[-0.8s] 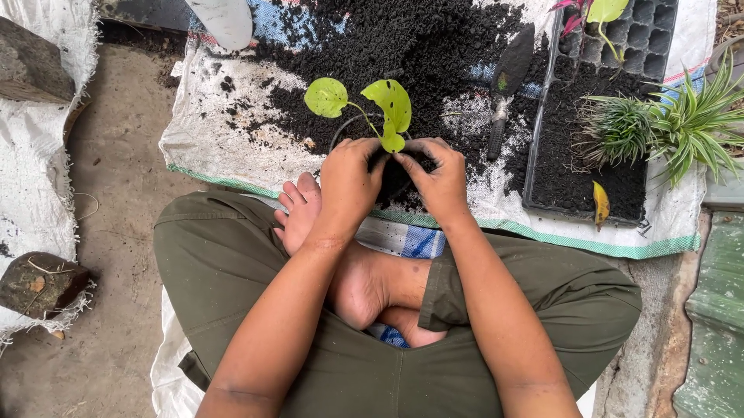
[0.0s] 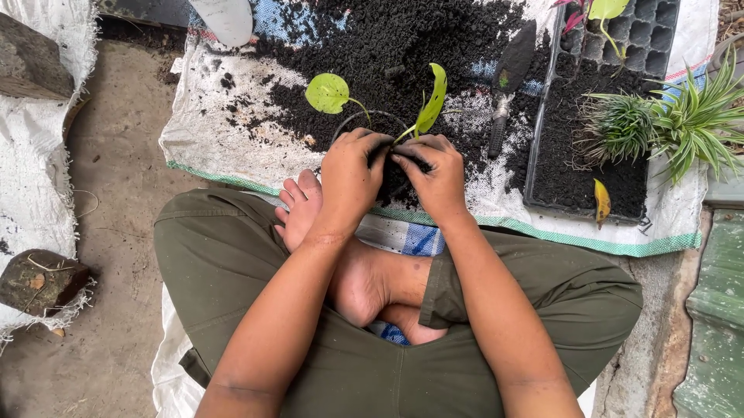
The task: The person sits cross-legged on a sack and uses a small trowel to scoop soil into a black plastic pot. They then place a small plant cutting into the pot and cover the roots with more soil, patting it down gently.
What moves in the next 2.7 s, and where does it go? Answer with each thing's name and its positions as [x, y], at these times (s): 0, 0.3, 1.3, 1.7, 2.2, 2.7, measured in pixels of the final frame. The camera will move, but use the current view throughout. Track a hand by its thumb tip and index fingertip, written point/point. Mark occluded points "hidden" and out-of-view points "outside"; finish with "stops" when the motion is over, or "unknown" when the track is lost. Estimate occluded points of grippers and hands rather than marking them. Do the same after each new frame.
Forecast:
plant cutting with large yellow-green leaf: [428, 110] [428, 122] [419, 94] stops
left hand: [383, 150]/[391, 146] [395, 156]/[393, 145] [388, 148]/[392, 129] [470, 199]/[480, 181] [557, 62]/[555, 44] [613, 55]/[598, 47]
right hand: [397, 157]/[398, 153] [398, 155]/[396, 149] [410, 150]/[409, 139] [515, 138]/[515, 145] [535, 104]/[525, 107] [594, 109]/[591, 102]

